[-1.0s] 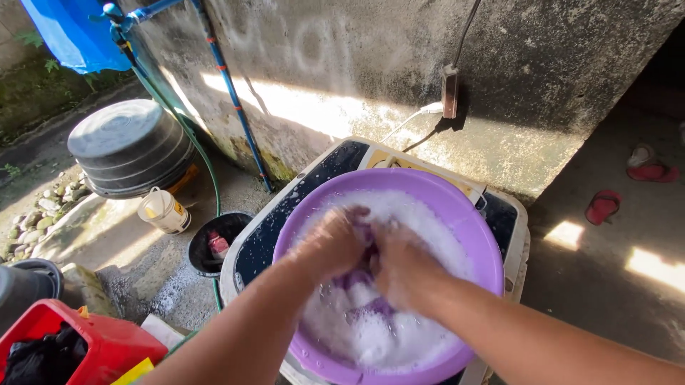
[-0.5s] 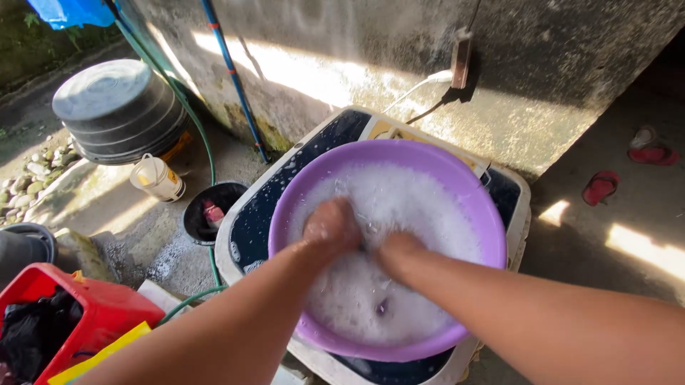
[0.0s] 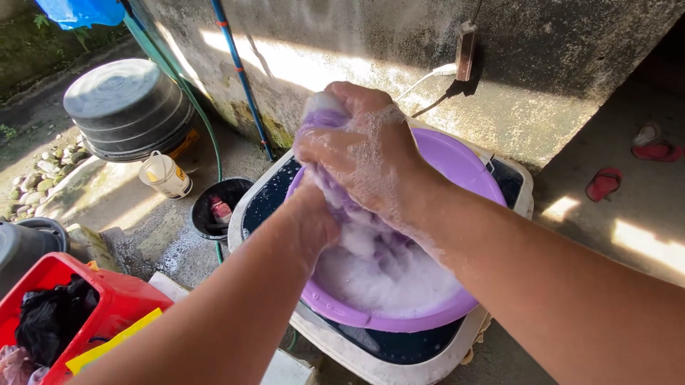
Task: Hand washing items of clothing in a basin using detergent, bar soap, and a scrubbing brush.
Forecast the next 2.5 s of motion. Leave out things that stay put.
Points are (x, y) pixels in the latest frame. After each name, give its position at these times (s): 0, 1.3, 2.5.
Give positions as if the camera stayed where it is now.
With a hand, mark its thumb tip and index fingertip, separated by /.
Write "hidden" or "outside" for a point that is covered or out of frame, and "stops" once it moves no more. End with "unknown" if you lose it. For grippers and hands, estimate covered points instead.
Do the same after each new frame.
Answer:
soapy purple garment: (345, 192) (384, 226) (353, 216)
left hand: (331, 152)/(367, 171) (378, 252)/(365, 193) (363, 202)/(366, 204)
right hand: (315, 132)/(314, 131) (388, 205)/(373, 193) (360, 254)/(359, 230)

